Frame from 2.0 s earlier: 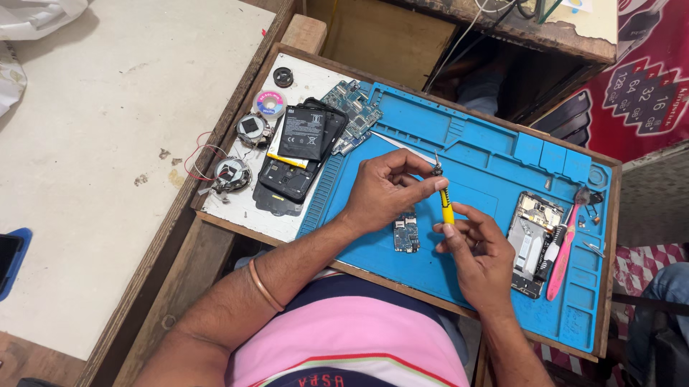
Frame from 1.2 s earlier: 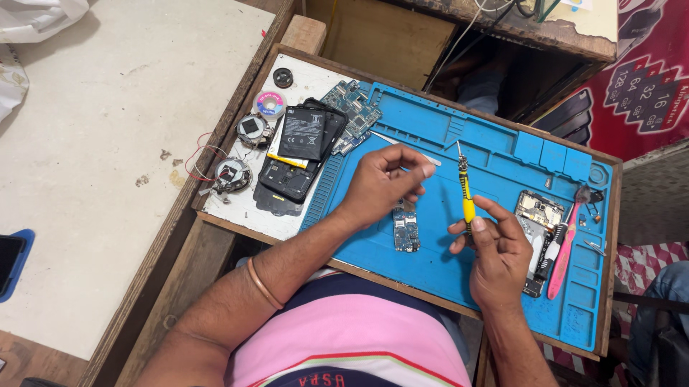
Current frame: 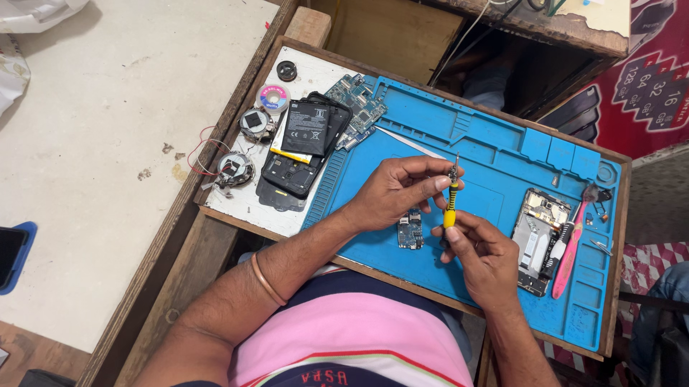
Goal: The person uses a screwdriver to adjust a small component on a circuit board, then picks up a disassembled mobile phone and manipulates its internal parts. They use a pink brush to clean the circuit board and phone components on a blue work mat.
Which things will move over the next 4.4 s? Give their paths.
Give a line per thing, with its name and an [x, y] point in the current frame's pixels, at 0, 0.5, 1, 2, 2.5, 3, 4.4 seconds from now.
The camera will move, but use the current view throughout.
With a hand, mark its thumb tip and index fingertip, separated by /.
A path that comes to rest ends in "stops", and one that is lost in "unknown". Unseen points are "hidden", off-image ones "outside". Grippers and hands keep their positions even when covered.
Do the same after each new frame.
left hand: [442, 184]/[458, 172] [442, 185]/[456, 160] [441, 179]/[458, 166] [439, 177]/[452, 169] [440, 179]/[444, 174] [441, 176]/[450, 170] [435, 174]/[454, 174]
right hand: [451, 232]/[448, 212] [450, 233]/[452, 214] [445, 236]/[452, 217] [454, 233]/[439, 218] [450, 233]/[434, 217] [465, 229]/[437, 215] [453, 232]/[450, 212]

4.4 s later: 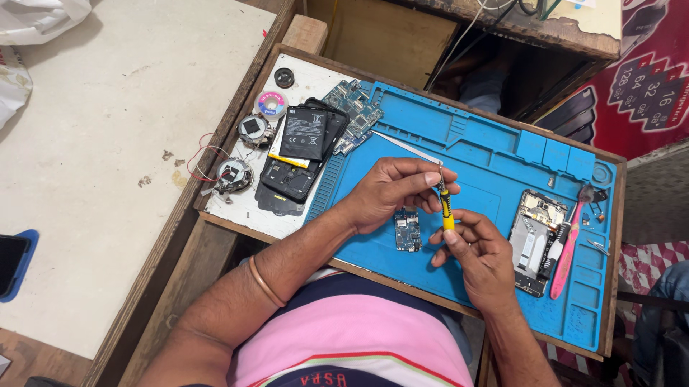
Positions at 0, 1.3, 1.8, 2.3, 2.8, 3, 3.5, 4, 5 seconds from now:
left hand: [431, 177]/[450, 177] [432, 172]/[441, 177] [438, 191]/[447, 170] [438, 191]/[457, 177] [433, 174]/[450, 171] [435, 176]/[443, 183] [435, 181]/[437, 184] [437, 187]/[447, 189] [436, 176]/[452, 175]
right hand: [451, 235]/[448, 215] [462, 234]/[432, 221] [462, 233]/[432, 223] [448, 242]/[435, 223] [445, 241]/[441, 219] [438, 244]/[436, 222] [436, 246]/[433, 224] [442, 245]/[428, 225] [442, 241]/[442, 218]

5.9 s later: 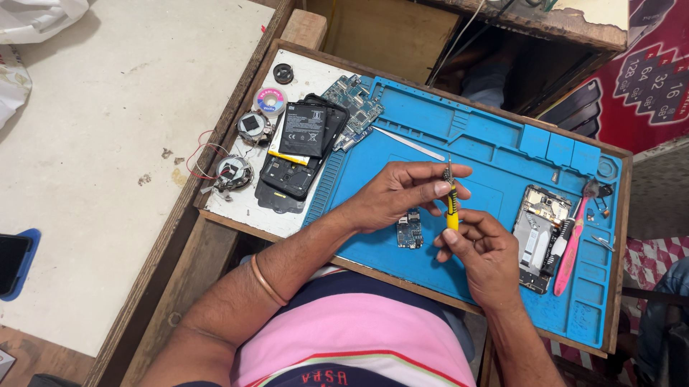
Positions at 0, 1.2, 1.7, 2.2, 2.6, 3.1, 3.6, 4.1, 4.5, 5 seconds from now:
yellow and black screwdriver: [452, 209] [451, 208] [456, 207] [457, 209] [452, 209] [451, 209] [475, 205] [463, 209] [465, 198] [465, 198]
small circuit board with white display: [409, 226] [409, 226] [409, 226] [409, 226] [409, 226] [409, 226] [409, 226] [406, 216] [385, 212] [427, 235]
left hand: [442, 187]/[465, 173] [439, 177]/[460, 172] [437, 175]/[459, 168] [437, 173]/[454, 170] [435, 172]/[449, 172] [439, 188]/[452, 176] [411, 173]/[410, 157] [405, 212]/[396, 180] [383, 208]/[377, 188] [414, 213]/[403, 194]
right hand: [451, 234]/[451, 215] [450, 233]/[454, 217] [461, 226]/[450, 211] [477, 220]/[452, 210] [469, 225]/[447, 213] [463, 228]/[444, 216] [486, 221]/[490, 203] [460, 232]/[476, 216] [422, 252]/[435, 230] [432, 269]/[432, 221]

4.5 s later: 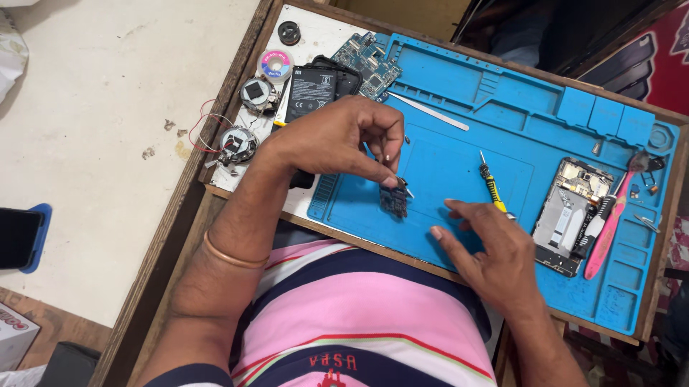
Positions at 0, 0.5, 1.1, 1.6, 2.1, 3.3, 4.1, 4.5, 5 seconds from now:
small circuit board with white display: [394, 196] [442, 219] [460, 191] [452, 193] [447, 188] [460, 216] [460, 208] [461, 212] [462, 214]
left hand: [392, 186]/[385, 164] [428, 193]/[416, 170] [459, 165]/[462, 140] [458, 160]/[480, 158] [453, 191]/[459, 135] [481, 202]/[497, 207] [469, 183]/[476, 205] [472, 189]/[478, 205] [477, 208]/[481, 207]
right hand: [435, 232]/[450, 207] [445, 250]/[448, 197] [457, 228]/[469, 197] [463, 214]/[479, 199] [438, 227]/[460, 203] [485, 200]/[495, 187] [504, 197]/[501, 180] [494, 205]/[509, 182] [495, 206]/[508, 185]

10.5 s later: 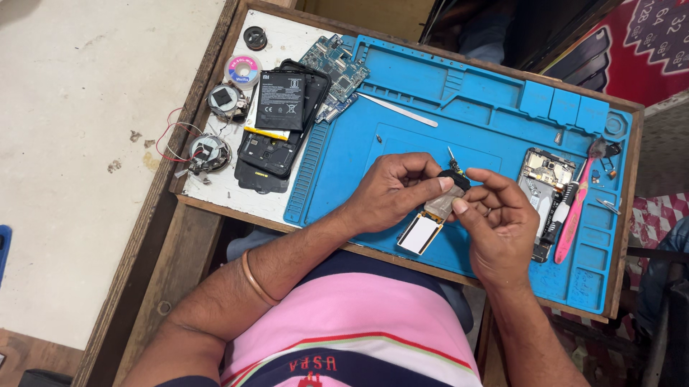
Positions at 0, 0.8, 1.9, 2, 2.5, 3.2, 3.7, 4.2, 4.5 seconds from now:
small circuit board with white display: [434, 212] [431, 209] [439, 214] [438, 213] [435, 210] [421, 178] [421, 181] [423, 184] [426, 194]
left hand: [443, 185]/[442, 193] [444, 185]/[439, 193] [447, 182]/[444, 196] [446, 181]/[443, 196] [443, 183]/[438, 191] [421, 147]/[417, 160] [421, 149]/[419, 162] [428, 154]/[423, 170] [435, 166]/[429, 179]
right hand: [459, 203]/[469, 173] [456, 202]/[464, 184] [470, 196]/[472, 189] [470, 196]/[472, 189] [469, 193]/[469, 179] [421, 221]/[435, 190] [420, 227]/[428, 201] [419, 230]/[430, 199] [431, 225]/[439, 207]

